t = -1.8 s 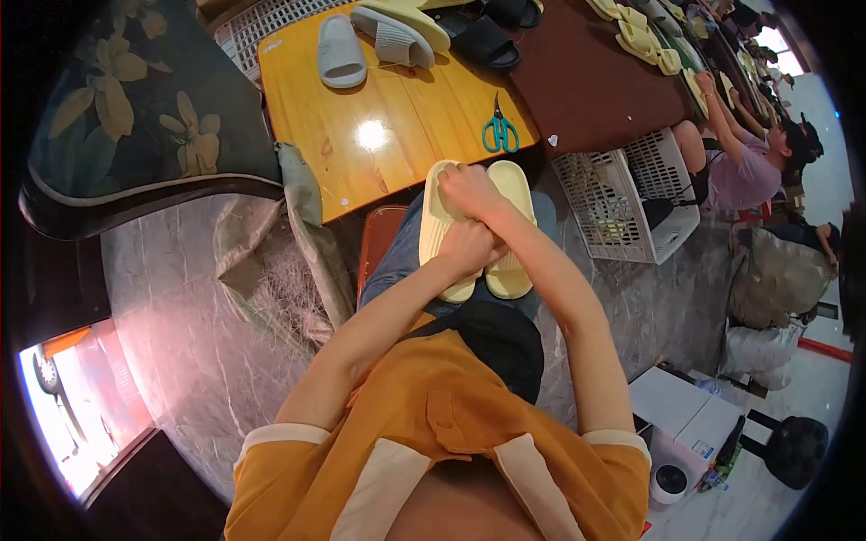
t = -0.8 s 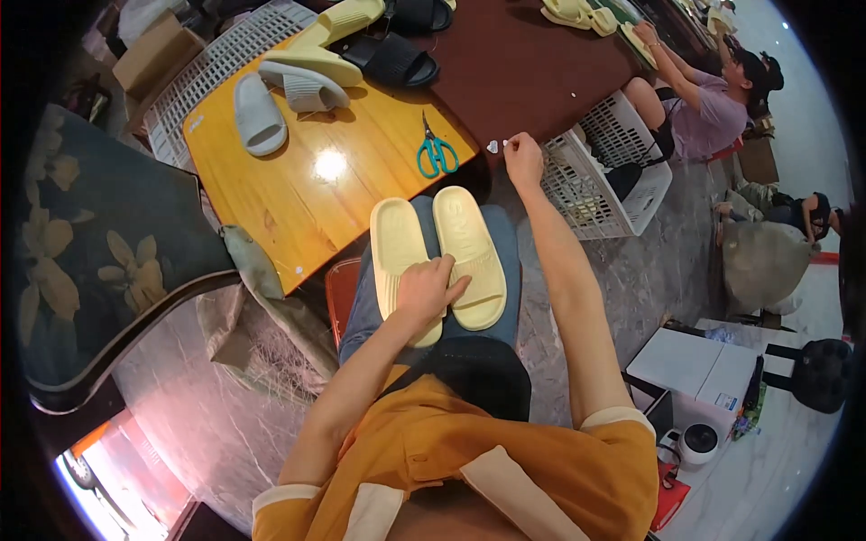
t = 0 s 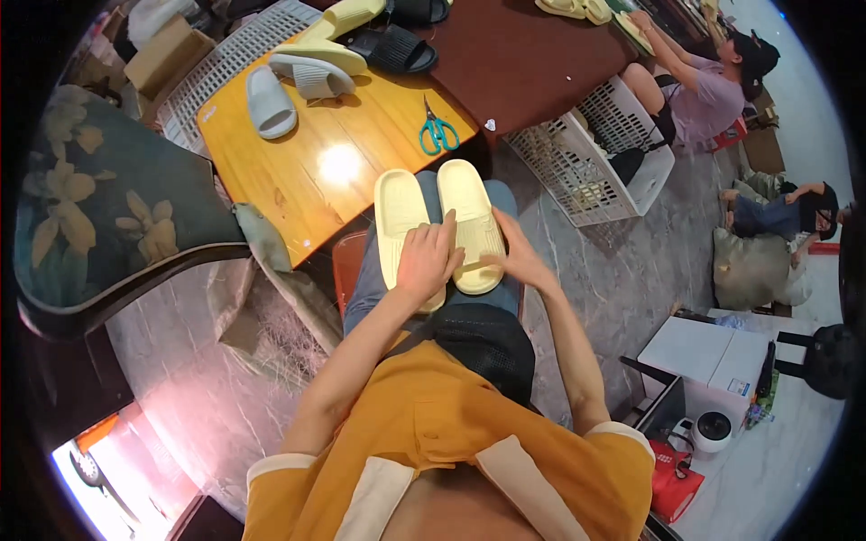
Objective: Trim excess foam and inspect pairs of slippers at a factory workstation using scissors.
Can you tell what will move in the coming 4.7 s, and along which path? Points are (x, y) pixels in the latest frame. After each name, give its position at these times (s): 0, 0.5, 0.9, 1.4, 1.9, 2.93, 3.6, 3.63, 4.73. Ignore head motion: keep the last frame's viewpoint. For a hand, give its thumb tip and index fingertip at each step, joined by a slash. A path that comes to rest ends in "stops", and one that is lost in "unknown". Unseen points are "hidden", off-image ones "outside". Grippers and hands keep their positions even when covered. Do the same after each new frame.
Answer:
pale yellow slipper: (403, 233) (397, 242) (391, 281) (400, 297) (470, 127) hidden hidden hidden hidden
pale yellow slipper: (470, 226) (506, 211) (503, 286) (484, 300) (526, 145) hidden hidden hidden hidden
light grey slipper: (269, 101) (269, 101) (269, 101) (269, 101) (269, 101) (303, 125) (267, 244) (273, 245) (389, 249)
light grey slipper: (314, 76) (314, 76) (314, 76) (314, 76) (314, 76) (334, 89) (300, 183) (307, 184) (439, 242)
black slipper: (392, 49) (392, 49) (392, 49) (392, 49) (392, 49) (355, 66) (324, 179) stops
black slipper: (415, 9) (415, 9) (415, 9) (415, 9) (415, 9) (393, 34) (366, 140) stops
teal-handled scissors: (436, 130) (436, 130) (436, 130) (436, 130) (436, 130) (436, 130) (436, 130) (436, 130) (456, 200)
left hand: (458, 255)/(447, 216) (363, 264)/(362, 238) (339, 282)/(362, 261) (367, 261)/(390, 256) (286, 158)/(295, 156) (331, 119)/(324, 121) (285, 211)/(278, 220) (294, 213)/(284, 222) (417, 243)/(410, 205)
right hand: (482, 254)/(493, 210) (535, 244)/(539, 220) (553, 261)/(533, 242) (502, 270)/(486, 253) (561, 146)/(547, 142) (381, 85)/(373, 59) (392, 205)/(387, 190) (406, 188)/(401, 176) (453, 217)/(461, 194)

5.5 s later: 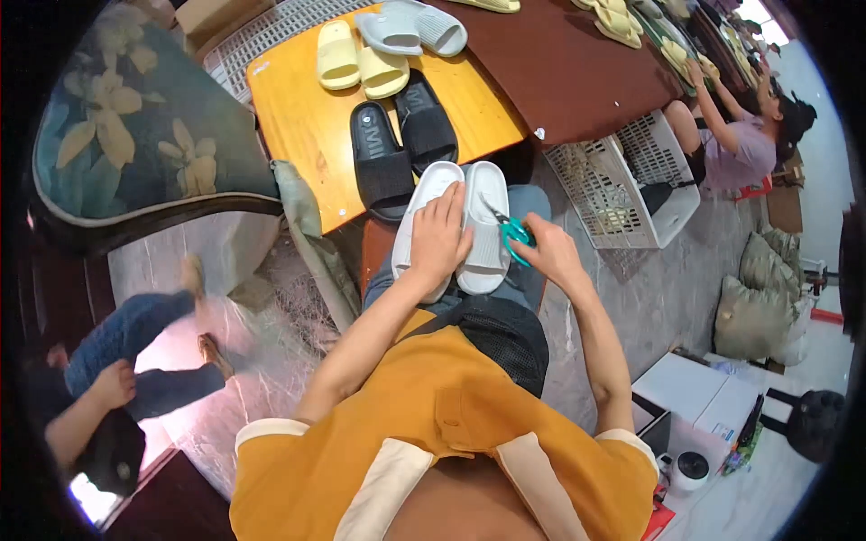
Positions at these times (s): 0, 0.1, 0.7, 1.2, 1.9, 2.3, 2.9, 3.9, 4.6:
pale yellow slipper: (337, 55) (337, 55) (337, 55) (337, 55) (335, 58) (323, 72) (319, 177) (326, 182) (326, 182)
pale yellow slipper: (382, 68) (382, 68) (382, 68) (382, 68) (382, 68) (377, 57) (364, 145) stops
teal-handled scissors: (509, 229) (514, 221) (442, 142) (428, 138) (444, 156) (459, 168) (421, 187) (490, 143) (474, 119)
left hand: (468, 230)/(459, 185) (472, 232)/(458, 188) (406, 147)/(402, 142) (398, 143)/(397, 142) (352, 88)/(351, 86) (351, 66)/(353, 70) (367, 200)/(368, 196) (337, 242)/(332, 235) (421, 241)/(412, 208)
right hand: (513, 245)/(528, 231) (515, 230)/(527, 215) (454, 159)/(457, 137) (444, 149)/(444, 134) (450, 172)/(458, 155) (456, 183)/(466, 167) (437, 204)/(443, 175) (484, 155)/(500, 148) (494, 217)/(496, 204)

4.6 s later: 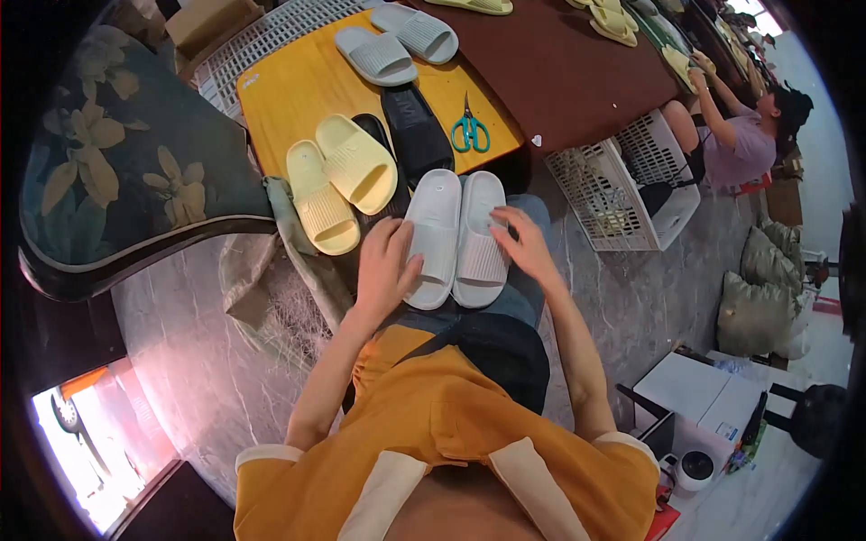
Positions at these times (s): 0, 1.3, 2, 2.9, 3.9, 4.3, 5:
light grey slipper: (430, 239) (412, 246) (424, 238) (422, 244) (470, 254) (464, 269) (451, 268)
light grey slipper: (480, 239) (477, 248) (477, 248) (471, 245) (602, 200) (546, 276) (507, 279)
left hand: (419, 258)/(408, 225) (481, 268)/(461, 252) (484, 271)/(463, 258) (449, 262)/(437, 239) (456, 293)/(456, 284) (436, 293)/(439, 228) (430, 294)/(434, 235)
right hand: (494, 230)/(495, 216) (430, 205)/(431, 200) (531, 151)/(533, 153) (486, 289)/(499, 228) (643, 253)/(648, 233) (599, 266)/(590, 250) (537, 271)/(527, 255)

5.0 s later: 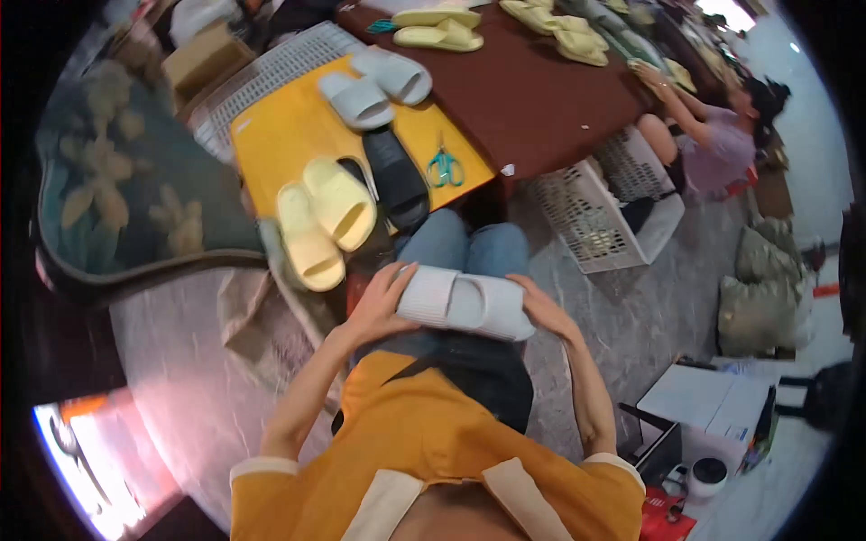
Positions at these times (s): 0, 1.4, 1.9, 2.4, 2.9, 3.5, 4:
pale yellow slipper: (309, 237) (350, 247) (434, 278) (426, 264) (422, 266) (418, 269) (425, 264)
pale yellow slipper: (338, 203) (381, 190) (503, 259) (480, 270) (476, 277) stops
left hand: (415, 323)/(416, 266) (370, 207)/(361, 208) (470, 281)/(468, 258) (466, 262)/(458, 251) (478, 282)/(461, 277) stops
right hand: (518, 296)/(509, 282) (501, 250)/(492, 232) (532, 285)/(536, 252) (502, 299)/(509, 267) (462, 237)/(460, 229) (434, 224)/(435, 223) (456, 199)/(460, 199)

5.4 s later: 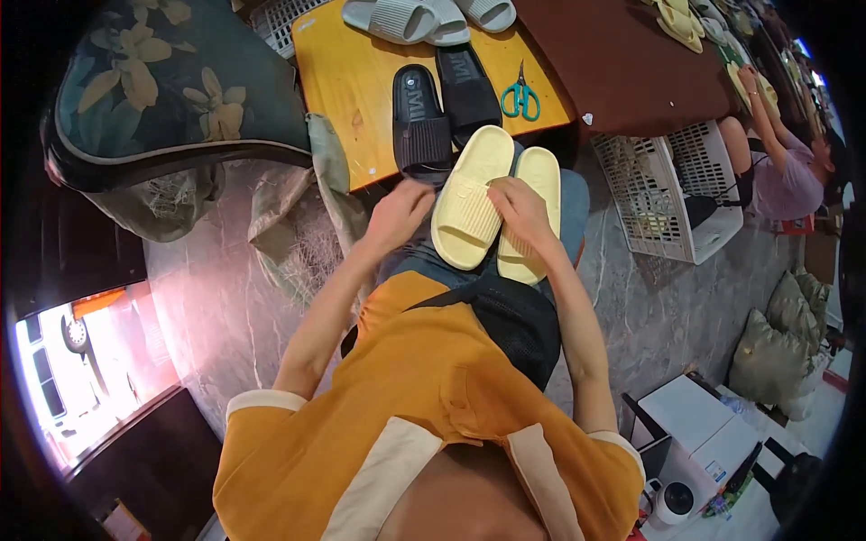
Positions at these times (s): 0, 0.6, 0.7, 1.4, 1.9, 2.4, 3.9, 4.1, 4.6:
black slipper: (468, 89) (468, 89) (468, 89) (468, 89) (468, 89) (468, 89) (468, 89) (478, 88) (493, 101)
pale yellow slipper: (472, 197) (466, 199) (479, 199) (473, 193) (456, 206) (477, 240) hidden hidden hidden
pale yellow slipper: (529, 216) (529, 216) (535, 218) (587, 224) (579, 250) (544, 275) hidden hidden hidden
left hand: (430, 199)/(429, 192) (295, 276)/(287, 269) (315, 259)/(296, 240) (422, 203)/(426, 184) (414, 170)/(435, 164) (451, 195)/(469, 198) (445, 132)/(442, 101) (465, 126)/(464, 90) (482, 96)/(469, 94)
right hand: (492, 194)/(492, 192) (505, 196)/(504, 183) (526, 211)/(530, 189) (604, 256)/(611, 237) (638, 267)/(630, 238) (573, 256)/(561, 233) (704, 82)/(693, 78) (564, 130)/(556, 124) (538, 194)/(529, 186)

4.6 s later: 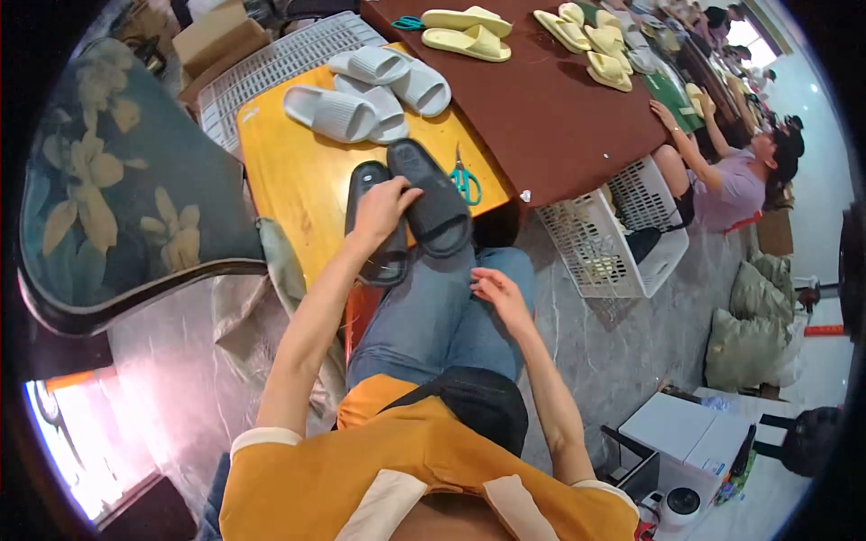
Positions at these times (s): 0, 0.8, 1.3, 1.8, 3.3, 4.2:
black slipper: (376, 223) (415, 287) (412, 289) (409, 297) (415, 286) (410, 290)
black slipper: (429, 197) (472, 296) (473, 299) (473, 299) (473, 299) (474, 291)
left hand: (418, 194)/(406, 191) (474, 298)/(457, 292) (473, 299)/(461, 290) (470, 298)/(460, 287) (465, 297)/(459, 288) (401, 376)/(416, 361)
right hand: (482, 279)/(472, 271) (488, 300)/(489, 281) (435, 241)/(433, 237) (422, 240)/(424, 237) (510, 247)/(509, 235) (447, 308)/(436, 280)

